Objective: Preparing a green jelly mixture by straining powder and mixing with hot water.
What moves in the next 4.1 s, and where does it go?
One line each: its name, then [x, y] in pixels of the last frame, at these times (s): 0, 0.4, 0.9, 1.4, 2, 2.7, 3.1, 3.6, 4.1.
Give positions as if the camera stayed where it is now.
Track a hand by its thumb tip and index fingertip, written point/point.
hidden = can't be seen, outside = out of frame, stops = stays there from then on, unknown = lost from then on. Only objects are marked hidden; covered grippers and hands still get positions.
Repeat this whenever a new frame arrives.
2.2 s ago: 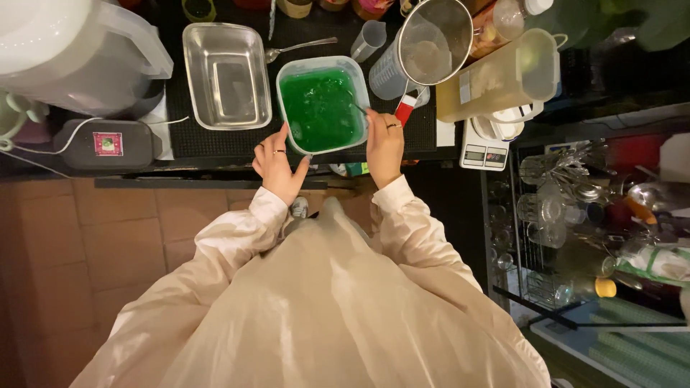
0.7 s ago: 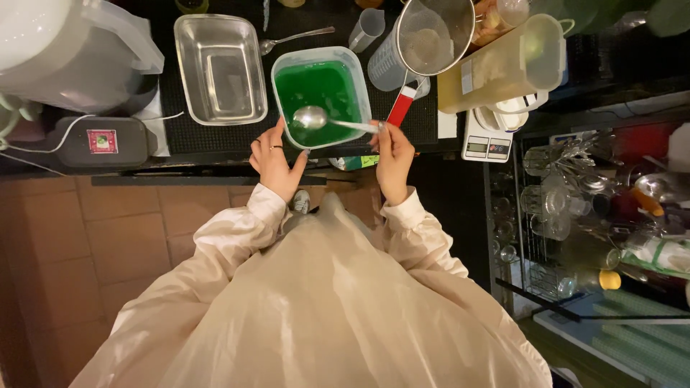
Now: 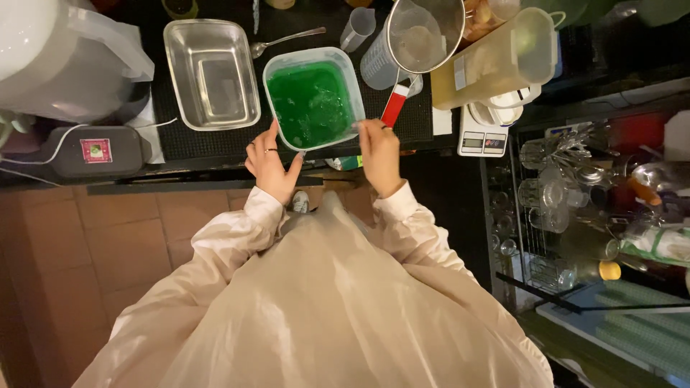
metal spoon: [349, 126] [320, 127] hidden hidden [344, 132] [331, 132] [355, 147] [366, 136] [330, 107]
mesh strainer with red handle: [419, 44] [419, 44] [419, 44] [396, 49] [221, 73] [220, 83] [210, 87] [214, 92] [214, 92]
left hand: [301, 158]/[275, 121] [301, 158]/[275, 121] [352, 117]/[347, 101] [387, 111]/[380, 103] [242, 132]/[253, 138] [235, 137]/[252, 146] [235, 140]/[250, 149] [244, 142]/[257, 149] [248, 139]/[261, 149]
right hand: [361, 125]/[357, 125] [352, 126]/[341, 124] [347, 149]/[342, 143] [336, 168]/[335, 159] [365, 143]/[359, 133] [347, 150]/[340, 138] [374, 173]/[366, 164] [379, 177]/[381, 169] [339, 151]/[342, 146]

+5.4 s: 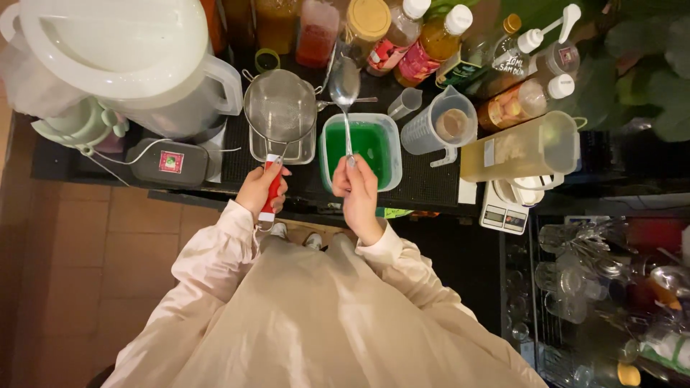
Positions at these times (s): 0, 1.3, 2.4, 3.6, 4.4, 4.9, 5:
metal spoon: [346, 116] [367, 103] [415, 143] [363, 166] [350, 187] [342, 180] [345, 179]
mesh strainer with red handle: [279, 116] [285, 114] [320, 111] [420, 115] [425, 126] [438, 121] [445, 117]
left hand: [277, 163]/[284, 175] [279, 169]/[283, 177] [288, 174]/[275, 156] [368, 141]/[366, 121] [376, 123]/[387, 105] [388, 115]/[401, 96] [390, 111]/[403, 91]
right hand: [347, 163]/[340, 172] [358, 155]/[350, 166] [412, 178]/[406, 171] [362, 189]/[367, 185] [357, 191]/[359, 190] stops

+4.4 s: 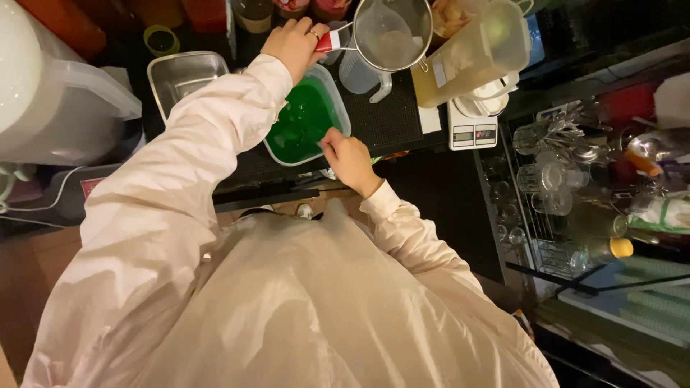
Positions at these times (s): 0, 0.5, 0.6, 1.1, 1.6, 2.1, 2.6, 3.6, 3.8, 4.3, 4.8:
metal spoon: [314, 142] [298, 140] [298, 139] [350, 118] [346, 124] [338, 128] [313, 149] [328, 149] [340, 133] [320, 146] [332, 117]
mesh strainer with red handle: [381, 36] [386, 24] [388, 17] [264, 13] [223, 57] [209, 51] [206, 63] [187, 70] [186, 70] [194, 68] [192, 71]
left hand: [322, 55]/[325, 28] [324, 42]/[328, 11] [319, 38]/[322, 5] [205, 78]/[186, 44] [171, 129]/[153, 104] [187, 136]/[163, 112] [198, 151]/[174, 129] [210, 164]/[179, 139] [209, 164]/[177, 140] [219, 165]/[182, 142] [215, 170]/[182, 146]
right hand: [324, 145]/[326, 142] [318, 147]/[319, 143] [319, 147]/[320, 142] [370, 149]/[370, 145] [366, 154]/[366, 148] [339, 140]/[344, 141] [322, 154]/[326, 152] [338, 148]/[342, 145] [349, 134]/[355, 132] [331, 149]/[333, 145] [339, 132]/[343, 126]

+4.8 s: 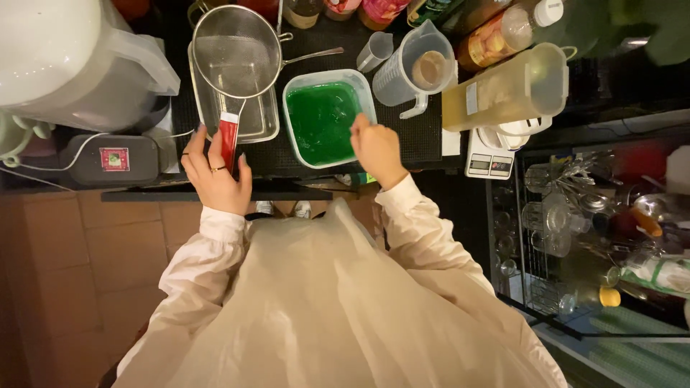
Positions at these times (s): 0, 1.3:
metal spoon: [348, 121] [289, 176]
left hand: [241, 157]/[218, 131] [285, 225]/[245, 191]
right hand: [353, 134]/[357, 130] [306, 190]/[303, 179]

